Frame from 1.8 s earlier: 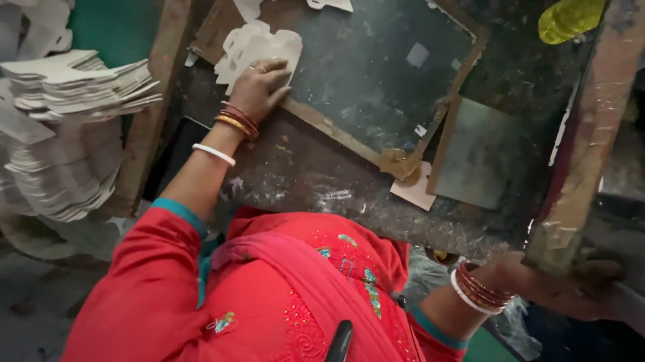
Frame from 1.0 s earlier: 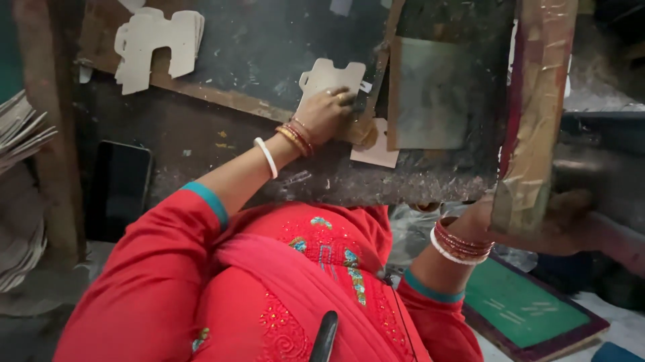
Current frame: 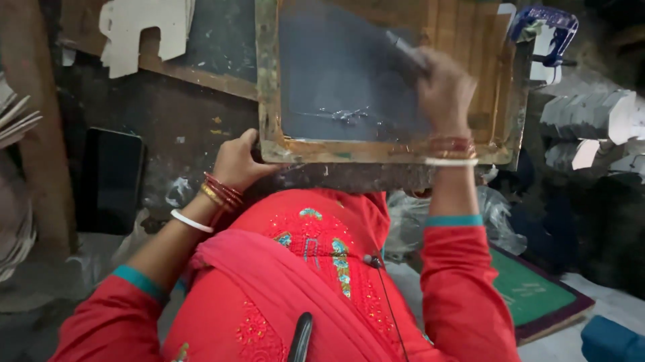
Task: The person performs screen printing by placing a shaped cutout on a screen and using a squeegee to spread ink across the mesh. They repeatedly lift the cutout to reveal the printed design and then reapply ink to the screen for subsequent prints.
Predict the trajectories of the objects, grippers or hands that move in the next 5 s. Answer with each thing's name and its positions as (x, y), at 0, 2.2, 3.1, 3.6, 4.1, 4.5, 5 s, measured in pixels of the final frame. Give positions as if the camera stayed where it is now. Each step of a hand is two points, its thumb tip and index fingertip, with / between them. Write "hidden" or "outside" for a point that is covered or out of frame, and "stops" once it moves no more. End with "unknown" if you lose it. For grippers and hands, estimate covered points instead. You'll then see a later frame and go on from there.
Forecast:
wooden screen printing frame: (393, 65) (463, 54) outside (517, 12) (516, 49) (515, 72) (395, 47)
small metal squeegee: (408, 52) (537, 173) (591, 173) (585, 187) (595, 194) (599, 207) (327, 108)
white cardboard cutout: (146, 20) (146, 20) (146, 20) (172, 17) (330, 35) (331, 50) hidden
left hand: (285, 168)/(258, 148) (291, 45)/(281, 41) outside (206, 45)/(201, 37) (345, 79)/(350, 66) (340, 89)/(345, 86) (270, 145)/(279, 138)
right hand: (420, 76)/(415, 55) (536, 171)/(543, 135) (548, 150)/(592, 144) (550, 163)/(579, 160) (570, 170)/(596, 164) (559, 155)/(593, 148) (360, 127)/(344, 105)

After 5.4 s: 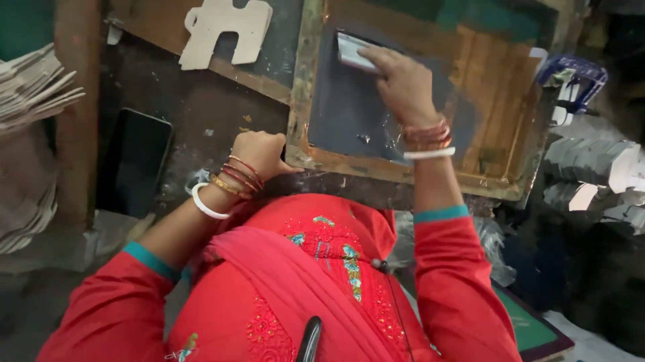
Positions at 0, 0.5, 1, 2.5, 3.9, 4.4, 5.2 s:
wooden screen printing frame: (428, 85) (425, 90) (477, 87) (552, 108) (540, 127) (507, 99) (426, 87)
small metal squeegee: (361, 53) (350, 146) (491, 191) (617, 264) (618, 254) (544, 198) (402, 94)
white cardboard cutout: (228, 24) (228, 24) (228, 24) (300, 65) (364, 68) (356, 76) (356, 76)
left hand: (301, 172)/(274, 152) (300, 173)/(273, 149) (354, 158)/(369, 125) (321, 103)/(329, 96) (366, 102)/(378, 95) (358, 144)/(367, 140) (310, 165)/(281, 148)
right hand: (378, 77)/(362, 54) (358, 166)/(346, 143) (488, 187)/(487, 167) (559, 219)/(602, 230) (590, 214)/(628, 216) (534, 180)/(553, 168) (401, 124)/(403, 117)

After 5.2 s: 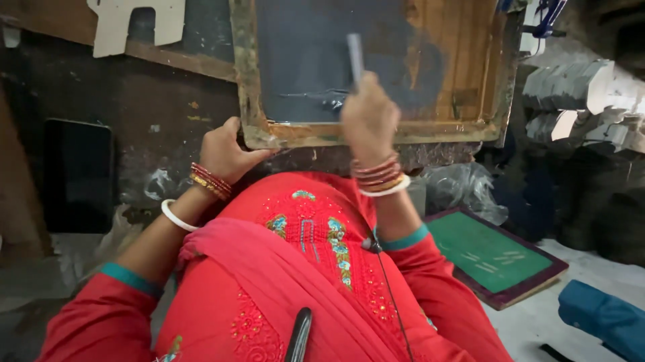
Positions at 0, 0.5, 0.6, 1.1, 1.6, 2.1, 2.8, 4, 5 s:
wooden screen printing frame: (378, 50) (372, 51) (369, 47) (372, 49) (400, 37) outside (480, 63) (368, 48) (365, 45)
small metal squeegee: (356, 62) (302, 16) (299, 11) (306, 119) (452, 139) (563, 145) (577, 173) (379, 102) (298, 113)
white cardboard cutout: (139, 10) (139, 10) (139, 10) (139, 10) (139, 10) (139, 10) (304, 23) hidden hidden
left hand: (275, 152)/(242, 139) (278, 159)/(238, 144) (277, 157)/(237, 142) (274, 154)/(237, 138) (295, 135)/(302, 93) outside (320, 73)/(325, 51) (262, 152)/(233, 142) (261, 156)/(232, 139)
right hand: (360, 94)/(361, 86) (328, 32)/(312, 13) (327, 34)/(304, 11) (328, 137)/(305, 116) (408, 121)/(427, 106) (511, 132)/(541, 127) (529, 146)/(569, 141) (392, 114)/(391, 93) (299, 141)/(287, 113)

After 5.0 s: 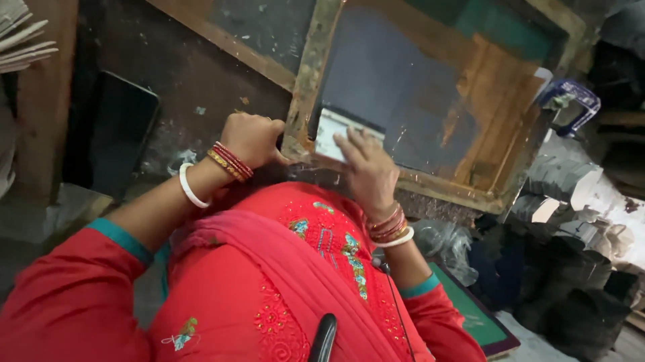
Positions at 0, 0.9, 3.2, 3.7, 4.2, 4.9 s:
wooden screen printing frame: (428, 90) (544, 90) hidden hidden (526, 51) (562, 83)
small metal squeegee: (348, 136) (568, 236) hidden hidden hidden (572, 256)
bunch of white cardboard cutouts: (22, 38) (22, 38) (22, 38) outside (98, 18) (232, 33)
left hand: (294, 164)/(270, 140) (365, 42)/(358, 30) outside outside unknown
right hand: (340, 162)/(338, 134) (552, 213)/(571, 208) unknown

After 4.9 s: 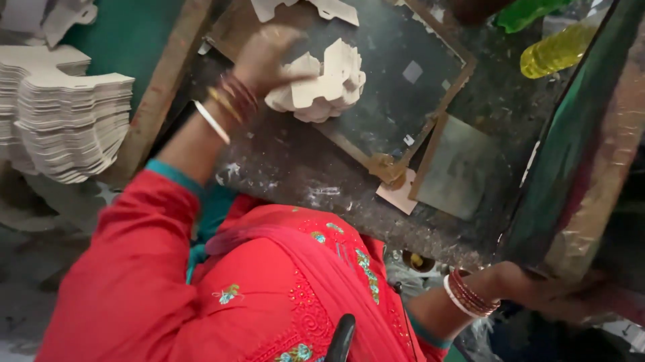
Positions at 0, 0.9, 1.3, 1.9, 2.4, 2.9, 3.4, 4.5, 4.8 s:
wooden screen printing frame: (595, 141) (587, 145) (590, 144) (588, 155) (584, 175) (579, 194) (564, 222) (447, 147) (446, 150)
small metal squeegee: (625, 300) (612, 298) hidden hidden hidden hidden (609, 336) (440, 175) (400, 142)
bunch of white cardboard cutouts: (322, 82) (352, 92) (251, 23) (272, 55) (252, 59) (278, 69) stops
white cardboard cutout: hidden hidden hidden hidden hidden (339, 115) (397, 126) hidden hidden
left hand: (316, 78)/(305, 38) (355, 116)/(348, 77) (268, 35)/(229, 6) (292, 56)/(253, 33) (313, 90)/(307, 46) (351, 136)/(354, 131) (396, 155)/(407, 149) (338, 189)/(321, 164) (337, 190)/(315, 166)
right hand: (582, 280)/(615, 290) (571, 274)/(610, 291) (577, 282)/(615, 296) (563, 291)/(615, 303) (566, 290)/(617, 304) (562, 281)/(609, 317) (560, 289)/(596, 322) (437, 191)/(438, 176) (404, 156)/(405, 143)

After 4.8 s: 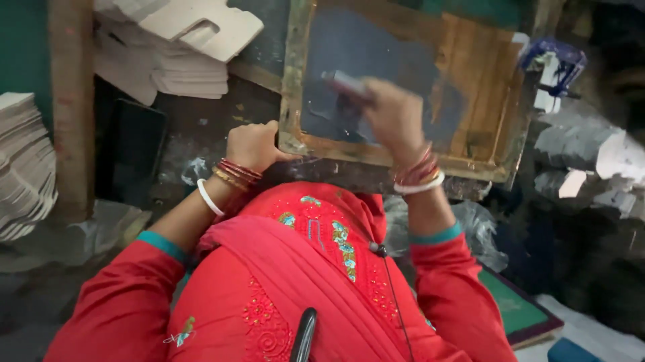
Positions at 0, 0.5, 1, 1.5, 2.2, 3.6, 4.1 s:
wooden screen printing frame: (411, 75) (420, 71) (418, 73) (513, 71) (538, 52) (519, 95) (418, 74)
small metal squeegee: (351, 86) (347, 104) (402, 138) (572, 203) (597, 211) (583, 205) (346, 77)
white cardboard cutout: (207, 20) (207, 20) (207, 20) (207, 20) (231, 48) (349, 69) hidden
white cardboard cutout: hidden hidden hidden hidden (214, 36) (248, 36) (248, 36)
left hand: (302, 158)/(269, 139) (304, 156)/(272, 138) (316, 165)/(303, 144) (337, 40)/(327, 30) (256, 69)/(259, 60) (352, 127)/(358, 123) (297, 159)/(269, 140)
right hand: (359, 102)/(356, 87) (350, 126)/(338, 103) (402, 147)/(409, 133) (569, 197)/(569, 180) (547, 181)/(580, 188) (552, 180)/(589, 172) (367, 99)/(353, 76)

